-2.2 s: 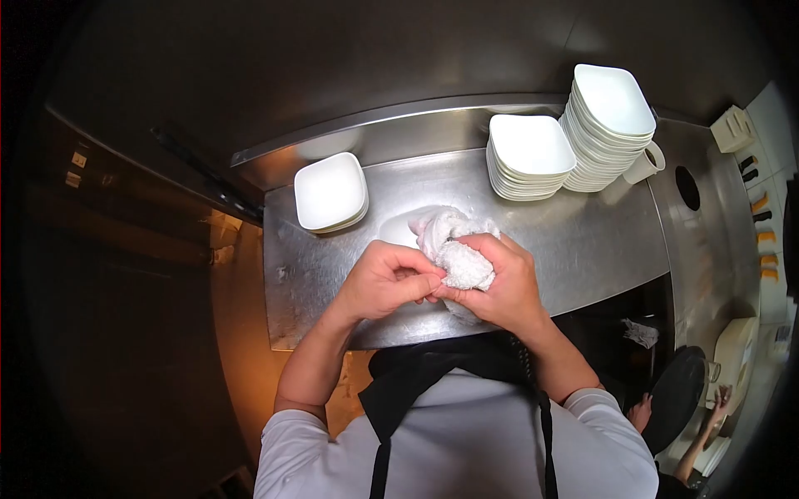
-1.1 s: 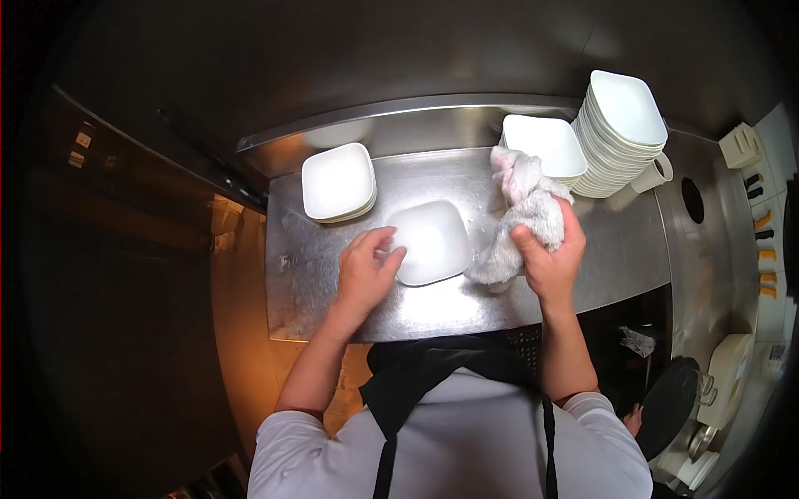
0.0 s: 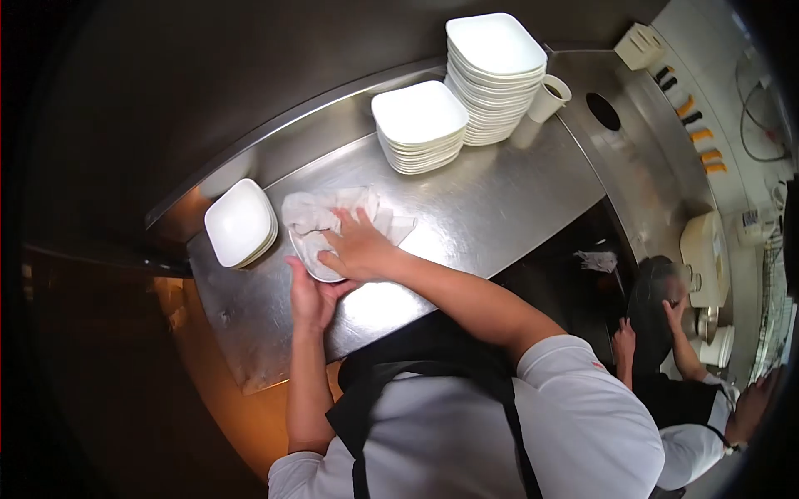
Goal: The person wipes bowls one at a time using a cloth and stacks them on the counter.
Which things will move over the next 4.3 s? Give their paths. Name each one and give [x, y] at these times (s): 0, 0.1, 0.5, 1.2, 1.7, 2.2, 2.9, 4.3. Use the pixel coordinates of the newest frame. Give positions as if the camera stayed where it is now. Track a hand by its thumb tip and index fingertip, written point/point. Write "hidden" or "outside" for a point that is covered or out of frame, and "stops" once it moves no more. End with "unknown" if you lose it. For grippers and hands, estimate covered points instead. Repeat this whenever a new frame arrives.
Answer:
white cloth: [340, 215] [342, 218] [363, 219] [375, 216] [364, 203] [341, 194] [245, 199] [258, 182]
white square bowl: [325, 245] [327, 241] [340, 255] [363, 258] [360, 236] [293, 288] [280, 297] [282, 301]
left hand: [289, 254]/[325, 239] [282, 246]/[324, 229] [315, 255]/[321, 255] [392, 254]/[393, 233] [383, 282]/[387, 268] [332, 336]/[328, 313] [236, 268]/[229, 260] [290, 310]/[247, 278]
right hand: [323, 258]/[330, 230] [323, 257]/[328, 239] [397, 189]/[369, 185] [371, 237]/[361, 188] [357, 170]/[331, 148] [314, 175]/[313, 162] [243, 238]/[222, 206] [280, 123]/[246, 118]

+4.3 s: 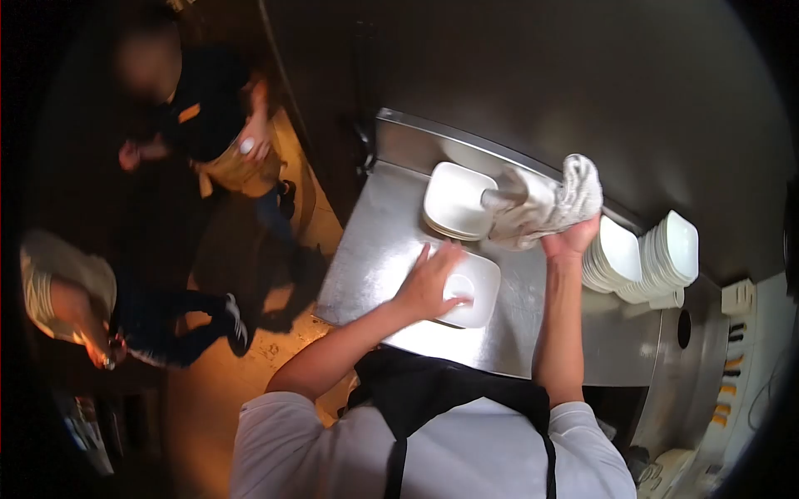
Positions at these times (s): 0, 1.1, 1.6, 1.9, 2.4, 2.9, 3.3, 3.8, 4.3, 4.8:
white cloth: [543, 206] [527, 311] [545, 305] [572, 326] [651, 226] [612, 288] [624, 297] [537, 272] [529, 256] [563, 258]
white square bowl: [463, 288] [473, 199] [466, 196] stops
white square bowl: [621, 249] [621, 249] [621, 249] [623, 248] [640, 254] [616, 263] [527, 272] [529, 269] [527, 272] [532, 276]
left hand: [463, 299]/[462, 251] [470, 235]/[481, 226] [620, 281]/[631, 255] [633, 276]/[623, 271] [649, 305]/[655, 287] [614, 320]/[630, 305] [518, 309]/[530, 302] [526, 296]/[528, 264] [518, 306]/[499, 255] [530, 309]/[515, 258]
right hand: [595, 195]/[579, 167] [540, 297]/[558, 272] [527, 309]/[532, 284] [579, 329]/[573, 314] [635, 246]/[632, 225] [607, 254]/[591, 236] [626, 274]/[633, 257] [511, 284]/[512, 267] [521, 275]/[527, 254] [600, 249]/[570, 238]

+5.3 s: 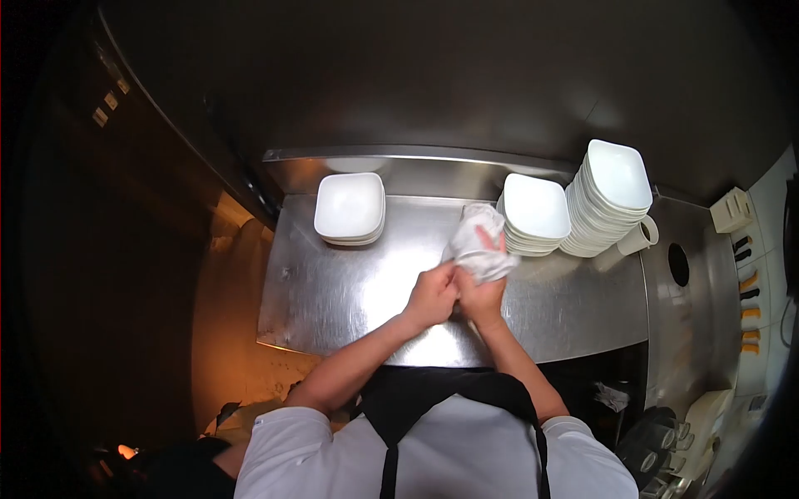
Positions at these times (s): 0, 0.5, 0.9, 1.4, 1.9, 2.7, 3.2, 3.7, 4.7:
white cloth: [481, 243] [452, 279] [472, 286] [501, 317] [526, 299] [455, 240] [465, 292] [418, 254] [443, 258]
white square bowl: [472, 249] [367, 202] [349, 203] stops
white square bowl: [537, 206] [537, 206] [537, 206] [531, 204] [531, 208] [447, 242] [429, 241] [442, 258] [437, 261]
left hand: [467, 276]/[467, 272] [380, 239]/[389, 228] [374, 235]/[373, 212] [536, 249]/[534, 242] [549, 223]/[542, 224] [447, 272]/[444, 274] [431, 282]/[433, 279] [425, 299]/[415, 283] [443, 306]/[405, 263]
right hand: [469, 256]/[477, 234] [487, 240]/[451, 241] [510, 252]/[468, 251] [533, 276]/[500, 276] [564, 284]/[537, 271] [464, 258]/[460, 229] [504, 254]/[476, 249] [406, 278]/[415, 264] [483, 232]/[449, 232]

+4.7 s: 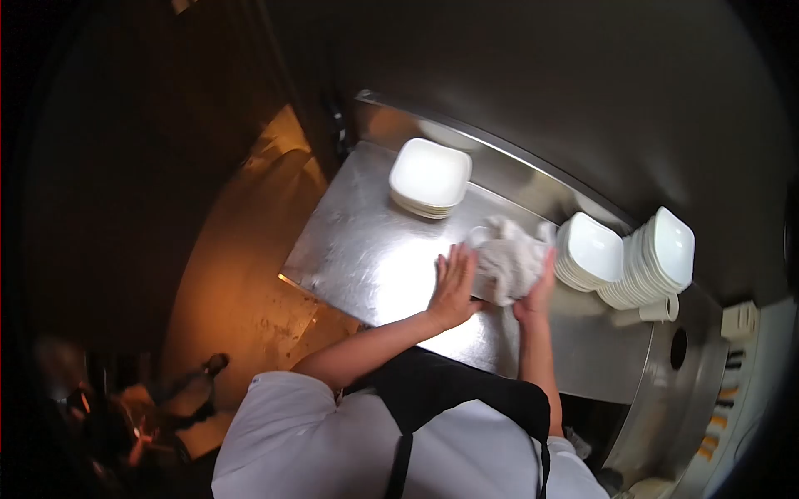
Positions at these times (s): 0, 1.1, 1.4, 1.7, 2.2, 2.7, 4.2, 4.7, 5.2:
white cloth: [509, 259] [598, 284] [597, 291] [570, 287] [528, 284] [548, 313] [541, 241] [536, 272] [470, 247]
white square bowl: [487, 259] [496, 264] [493, 257] [555, 298] [464, 187] [435, 170] [429, 168] stops
white square bowl: [595, 247] [595, 247] [595, 247] [595, 247] [595, 247] [595, 247] [517, 259] [478, 261] [478, 262]
left hand: [484, 304]/[469, 250] [505, 300]/[499, 264] [494, 291]/[503, 278] [548, 337]/[553, 326] [462, 233]/[479, 222] [426, 207]/[439, 199] [519, 308]/[527, 295] [475, 304]/[490, 286] [461, 303]/[444, 266]
right hand: [555, 249]/[523, 237] [646, 290]/[618, 260] [637, 306]/[618, 280] [575, 291]/[569, 271] [550, 249]/[519, 241] [577, 289]/[555, 272] [547, 241]/[546, 222] [535, 262]/[541, 253] [449, 269]/[461, 243]

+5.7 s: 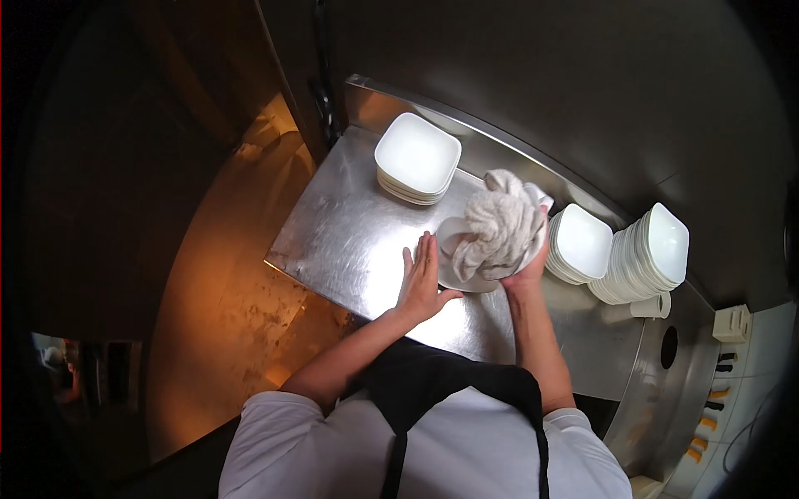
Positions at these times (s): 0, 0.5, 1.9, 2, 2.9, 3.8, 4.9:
white cloth: [499, 228] [455, 246] [580, 216] [569, 215] [488, 209] [460, 212] [579, 330]
white square bowl: [469, 256] [473, 252] [526, 252] [524, 248] [413, 157] [421, 168] [420, 153]
left hand: [459, 293]/[428, 236] [449, 279]/[427, 235] [520, 305]/[529, 293] [515, 301]/[532, 288] [405, 171]/[390, 133] [400, 159]/[376, 145] [591, 280]/[592, 266]
right hand: [539, 208]/[507, 194] [435, 268]/[443, 243] [560, 244]/[547, 223] [545, 237]/[525, 221] [519, 200]/[490, 190] [482, 178]/[470, 180] [607, 341]/[596, 310]

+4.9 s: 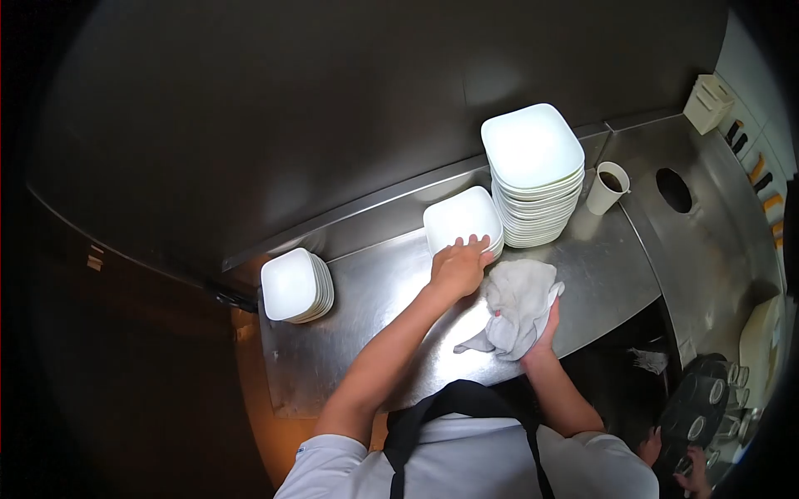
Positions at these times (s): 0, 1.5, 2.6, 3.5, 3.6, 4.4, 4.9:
white cloth: [518, 306] [358, 296] [354, 322] [367, 327] [383, 306] [407, 345] [365, 351]
white square bowl: [462, 222] [379, 326] [390, 312] [387, 308] [387, 314] [363, 292] [288, 284]
left hand: [489, 255]/[486, 237] [392, 363]/[377, 348] [394, 349]/[339, 332] [398, 349]/[342, 328] [400, 352]/[357, 324] [372, 347]/[371, 324] [282, 320]/[293, 308]
right hand: [559, 289]/[523, 272] [372, 319]/[359, 289] [367, 352]/[359, 328] [363, 336]/[367, 321] [386, 307]/[384, 297] [392, 288]/[378, 289] [366, 335]/[367, 325]

